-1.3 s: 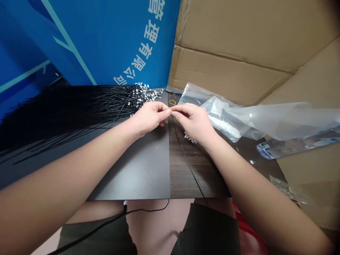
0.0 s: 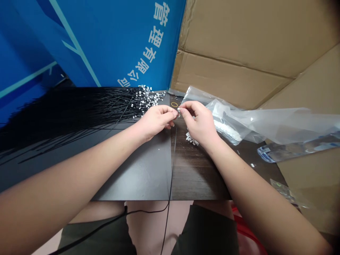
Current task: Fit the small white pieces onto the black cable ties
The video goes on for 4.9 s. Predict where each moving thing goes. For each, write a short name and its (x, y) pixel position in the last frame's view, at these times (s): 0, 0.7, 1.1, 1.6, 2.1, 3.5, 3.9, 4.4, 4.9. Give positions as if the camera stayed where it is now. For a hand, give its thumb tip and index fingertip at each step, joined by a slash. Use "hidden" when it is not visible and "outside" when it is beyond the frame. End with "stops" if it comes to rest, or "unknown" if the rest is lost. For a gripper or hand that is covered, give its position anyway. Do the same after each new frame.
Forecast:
black cable tie: (172, 174) (172, 174) (171, 174) (159, 173) (155, 169) (156, 171) (147, 170) (142, 172) (141, 172)

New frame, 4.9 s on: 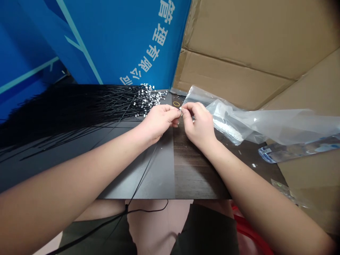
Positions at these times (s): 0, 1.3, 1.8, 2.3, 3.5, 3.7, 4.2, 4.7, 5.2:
black cable tie: (144, 171) (150, 169) (150, 165) hidden hidden hidden hidden hidden hidden
black cable tie: hidden hidden hidden hidden hidden hidden (191, 61) (294, 24) (175, 161)
black cable tie: hidden hidden hidden hidden hidden hidden (187, 56) hidden (171, 165)
left hand: (183, 115)/(178, 119) (181, 115)/(178, 117) (181, 109)/(176, 111) (140, 71)/(139, 72) (189, 127)/(189, 131) (188, 125)/(189, 130) (186, 121)/(186, 125) (167, 100)/(168, 104) (185, 115)/(180, 118)
right hand: (185, 111)/(182, 114) (184, 111)/(179, 113) (191, 105)/(191, 99) (201, 112)/(200, 114) (180, 99)/(180, 99) (183, 88)/(181, 89) (202, 30)/(199, 29) unknown

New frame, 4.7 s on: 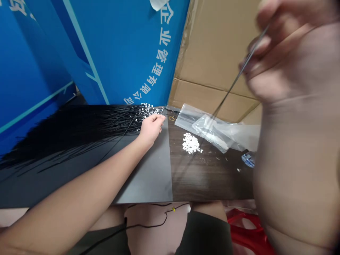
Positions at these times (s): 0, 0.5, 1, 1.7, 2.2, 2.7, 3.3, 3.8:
black cable tie: (234, 84) (172, 168) (176, 163) (186, 156) (186, 158) (186, 161) stops
black cable tie: (232, 86) (170, 170) (161, 177) (164, 175) stops
left hand: (165, 117)/(165, 120) (179, 129)/(176, 132) (167, 130)/(163, 131) (189, 146)/(186, 147) (187, 146)/(185, 148) (184, 145)/(182, 146) (180, 142)/(180, 144) (184, 145)/(177, 147)
right hand: (255, 25)/(249, 28) (173, 121)/(175, 124) (189, 112)/(191, 114) (199, 104)/(197, 107) (194, 107)/(195, 109) (192, 109)/(193, 111) stops

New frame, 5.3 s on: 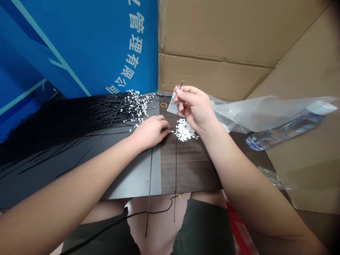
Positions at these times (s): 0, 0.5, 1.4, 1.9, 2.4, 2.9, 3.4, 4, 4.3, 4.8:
black cable tie: (176, 152) (176, 151) (173, 166) (175, 166) (174, 163) (175, 164) (176, 164) (176, 160) (177, 160) (180, 159)
left hand: (169, 131)/(168, 132) (168, 125)/(166, 128) (164, 108)/(159, 116) (160, 104)/(156, 110) (160, 108)/(158, 112) (161, 110)/(158, 115) (157, 108)/(154, 111) (157, 107)/(155, 111) (158, 108)/(156, 112) (159, 109)/(155, 111)
right hand: (174, 89)/(176, 93) (173, 91)/(175, 94) (161, 110)/(162, 111) (159, 110)/(160, 111) (161, 111)/(159, 114) (160, 112)/(161, 113) (158, 111)/(161, 113) (156, 116)/(157, 118) (156, 117)/(158, 120) (156, 113)/(159, 116)

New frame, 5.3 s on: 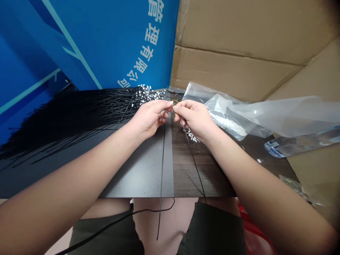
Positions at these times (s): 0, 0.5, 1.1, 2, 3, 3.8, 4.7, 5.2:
black cable tie: (194, 161) (200, 162) (204, 159) (205, 158) (206, 158) (206, 159) (194, 157) (182, 159)
small white plastic piece: (172, 103) (172, 103) (172, 103) (172, 102) (172, 102) (173, 104) (172, 110) (172, 108)
left hand: (174, 105)/(171, 107) (173, 106)/(170, 107) (173, 105)/(169, 106) (175, 104)/(170, 106) (174, 105)/(170, 106) (174, 105)/(171, 108) (170, 112)/(170, 114) (172, 109)/(170, 113)

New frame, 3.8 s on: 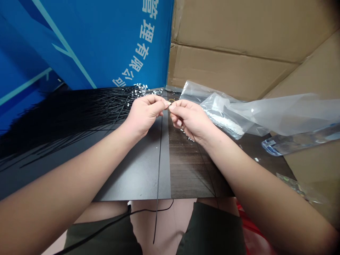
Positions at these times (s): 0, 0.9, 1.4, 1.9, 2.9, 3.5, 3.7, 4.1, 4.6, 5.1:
black cable tie: (203, 159) (191, 158) (179, 159) (178, 168) (159, 175) (159, 176) (157, 175) stops
left hand: (170, 105)/(167, 107) (167, 112)/(166, 113) (169, 109)/(166, 112) (168, 112)/(168, 115) (167, 113)/(167, 117) (168, 111)/(167, 115) (171, 112)/(168, 116) stops
right hand: (167, 109)/(174, 111) (171, 111)/(166, 112) (172, 111)/(169, 114) (174, 108)/(171, 112) stops

